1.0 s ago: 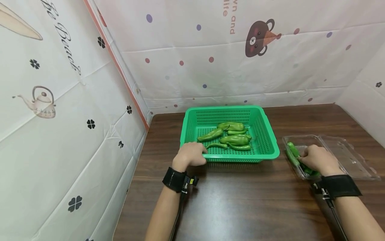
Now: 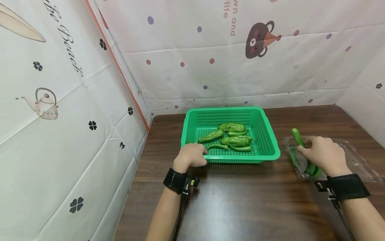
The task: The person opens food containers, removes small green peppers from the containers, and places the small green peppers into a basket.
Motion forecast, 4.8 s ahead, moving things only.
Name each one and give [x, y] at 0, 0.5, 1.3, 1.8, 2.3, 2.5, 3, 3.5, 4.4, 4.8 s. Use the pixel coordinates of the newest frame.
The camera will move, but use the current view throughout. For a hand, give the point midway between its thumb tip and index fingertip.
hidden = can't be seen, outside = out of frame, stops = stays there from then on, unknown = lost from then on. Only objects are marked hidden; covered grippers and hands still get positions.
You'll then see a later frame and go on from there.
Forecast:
small light green pepper: [299, 139] [283, 132] [247, 132] [235, 142] [233, 152] [234, 154] [236, 154] hidden hidden hidden
right hand: [304, 147] [291, 139] [251, 135] [240, 145] [241, 154] [243, 154] [249, 151] [250, 149] [251, 151] [249, 149]

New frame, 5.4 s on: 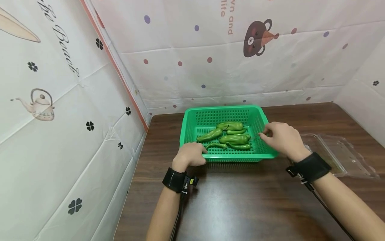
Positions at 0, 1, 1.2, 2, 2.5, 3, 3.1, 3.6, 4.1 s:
right hand: [265, 137] [317, 155] [317, 162] [314, 169] stops

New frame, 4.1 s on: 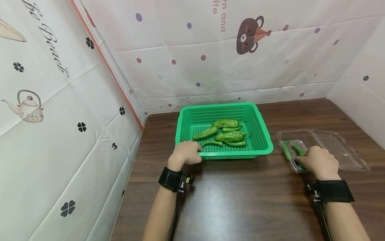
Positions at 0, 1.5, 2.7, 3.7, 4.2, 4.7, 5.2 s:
slender curved green pepper: [300, 152] [303, 147] [262, 127] [234, 141] [236, 147] [238, 149] [238, 150]
right hand: [306, 163] [307, 160] [267, 130] [239, 143] [240, 147] stops

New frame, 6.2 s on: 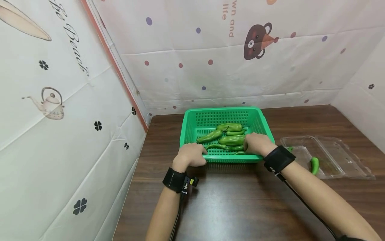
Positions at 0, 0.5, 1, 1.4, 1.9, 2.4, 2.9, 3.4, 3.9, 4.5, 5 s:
thin green pepper with stem: [291, 149] [291, 149] [291, 149] [291, 149] [291, 149] [289, 161] [292, 158] [293, 158] [294, 159] stops
right hand: [249, 154] [249, 143] [277, 138] [296, 147] [298, 159] [293, 161] [293, 161] [294, 161] [294, 160] [293, 162] [297, 161]

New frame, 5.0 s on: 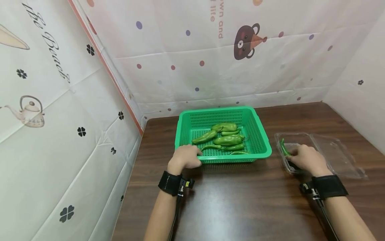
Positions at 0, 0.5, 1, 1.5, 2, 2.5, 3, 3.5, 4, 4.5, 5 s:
thin green pepper with stem: [285, 151] [290, 141] [275, 129] [245, 136] [234, 143] [234, 148] stops
right hand: [291, 158] [294, 148] [280, 133] [251, 138] [242, 144] [242, 147] [242, 149] [241, 148] [240, 145] [255, 134] [298, 134]

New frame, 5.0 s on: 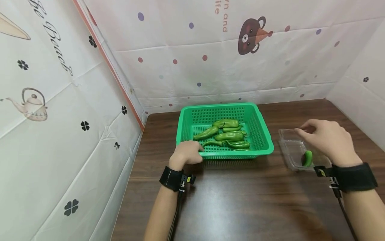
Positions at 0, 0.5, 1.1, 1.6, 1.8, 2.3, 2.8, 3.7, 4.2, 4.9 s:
short plump green pepper: [308, 159] [308, 159] [307, 155] [305, 154] [305, 155] [305, 155] [306, 155] [305, 154] [305, 146] [292, 129]
right hand: [302, 132] [315, 155] [315, 162] [313, 162] [312, 163] [312, 163] [312, 163] [312, 162] [311, 155] [301, 135]

